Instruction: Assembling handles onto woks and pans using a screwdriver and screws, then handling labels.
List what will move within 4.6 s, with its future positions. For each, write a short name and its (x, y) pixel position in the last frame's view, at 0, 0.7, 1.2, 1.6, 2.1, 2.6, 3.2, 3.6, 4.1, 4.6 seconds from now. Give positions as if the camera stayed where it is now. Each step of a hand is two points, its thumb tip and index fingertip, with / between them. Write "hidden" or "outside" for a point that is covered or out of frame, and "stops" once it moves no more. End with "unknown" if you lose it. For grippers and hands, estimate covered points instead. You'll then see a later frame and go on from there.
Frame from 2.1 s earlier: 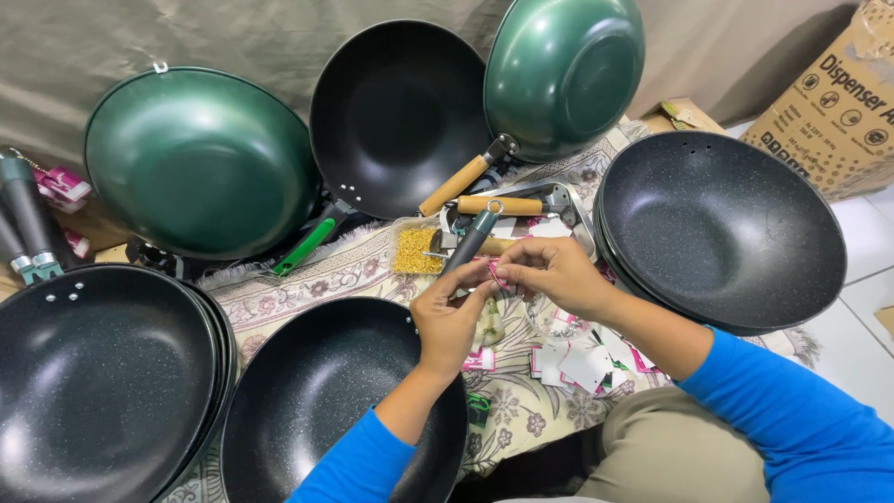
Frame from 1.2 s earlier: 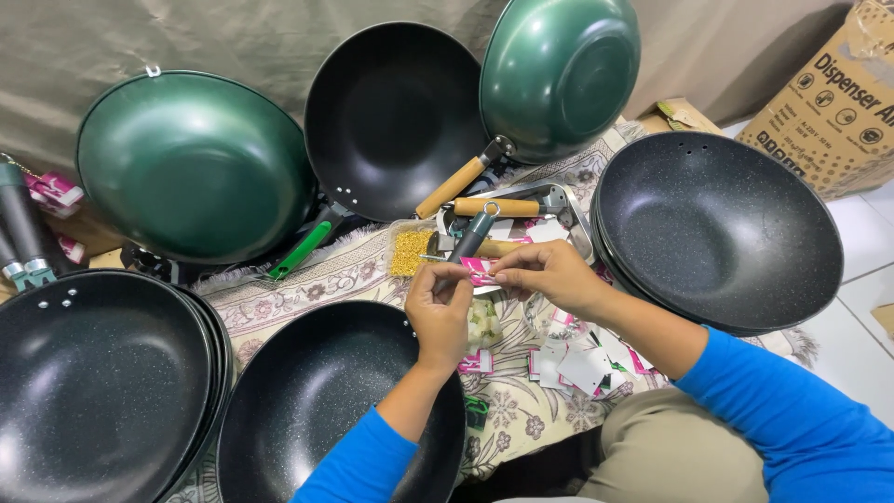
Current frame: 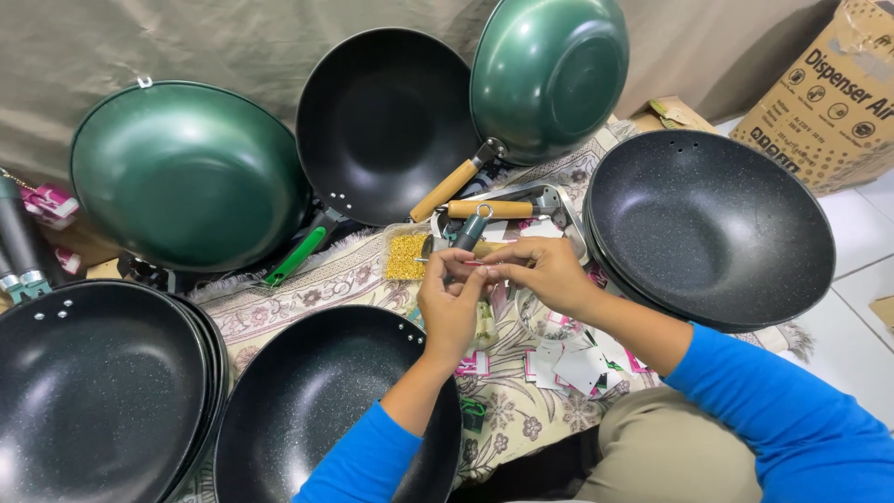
pink and white label tag on a small chain: (489, 278) (497, 277) (501, 238) (501, 241) hidden hidden hidden hidden (503, 239) (505, 250)
left hand: (480, 268)/(470, 257) (491, 254)/(482, 241) (495, 248)/(488, 213) (486, 242)/(484, 215) (493, 241)/(492, 218) (499, 240)/(496, 220) (500, 232)/(493, 230) (499, 226)/(485, 214) stops
right hand: (491, 272)/(487, 258) (498, 266)/(495, 258) (501, 227)/(502, 226) (492, 223)/(489, 219) (495, 224)/(491, 223) (497, 228)/(492, 222) (498, 229)/(494, 225) (499, 231)/(495, 226) (505, 226)/(505, 223) (511, 229)/(507, 222)

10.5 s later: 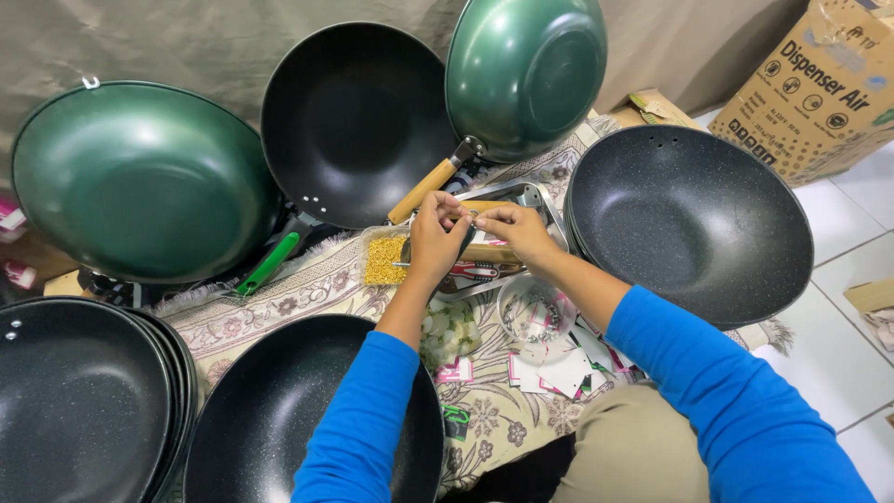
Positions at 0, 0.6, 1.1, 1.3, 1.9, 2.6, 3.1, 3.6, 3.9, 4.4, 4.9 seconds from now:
left hand: (467, 217)/(455, 205) (469, 221)/(456, 209) (469, 219)/(457, 208) (471, 218)/(457, 206) (471, 222)/(460, 212) (466, 224)/(463, 213) (470, 219)/(473, 214) (469, 225)/(465, 216) (469, 223)/(468, 217) (469, 222)/(472, 220) (473, 225)/(460, 210)

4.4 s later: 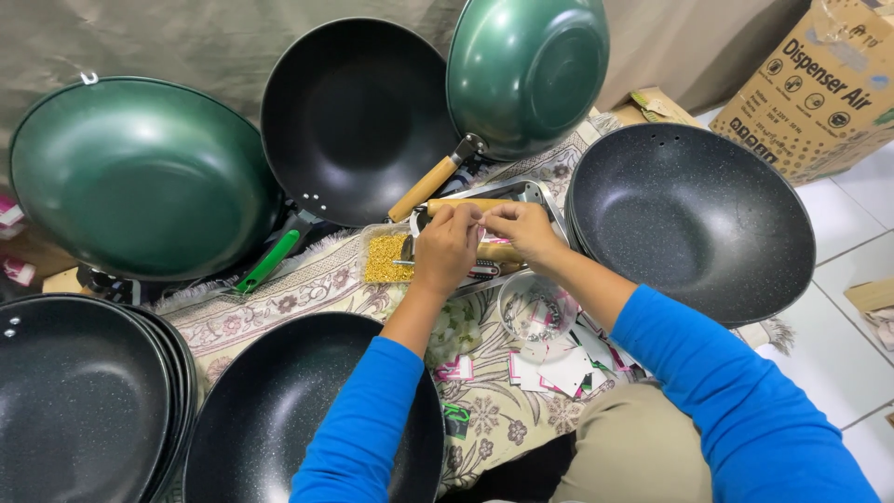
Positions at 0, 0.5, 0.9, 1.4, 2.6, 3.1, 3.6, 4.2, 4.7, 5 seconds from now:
black speckled wok with black and teal handle: (316, 416) (316, 416) (316, 416) (316, 416) (315, 455) stops
crumpled pale green cloth: (455, 330) (455, 330) (455, 330) (455, 330) (422, 328) (409, 228) (380, 254) (371, 285) (389, 235) (373, 286)
left hand: (473, 222)/(476, 220) (477, 225)/(464, 211) (475, 224)/(458, 205) (459, 235)/(441, 209) (396, 300)/(380, 289) (409, 297)/(389, 295) (408, 301)/(392, 302) (403, 302)/(391, 308) (406, 299)/(388, 301) (403, 304)/(392, 307)
right hand: (480, 222)/(480, 220) (481, 220)/(478, 216) (481, 219)/(481, 216) (498, 201)/(496, 192) (449, 331)/(426, 314) (432, 223)/(423, 203) (375, 248)/(390, 233) (370, 290)/(375, 270) (388, 232)/(401, 218) (371, 287)/(376, 271)

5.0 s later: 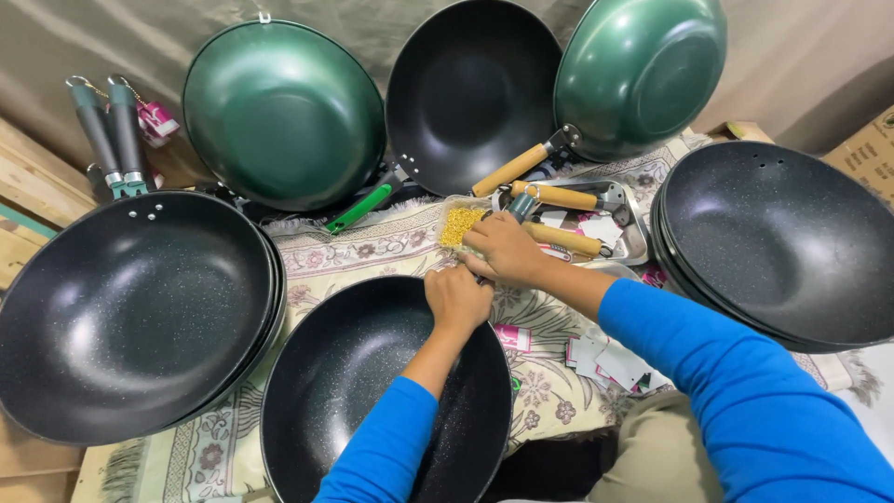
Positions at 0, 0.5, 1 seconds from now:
crumpled pale green cloth: (475, 251) (506, 202) (479, 246)
right hand: (462, 258)/(468, 245) (501, 201)/(514, 191) (469, 255)/(475, 243)

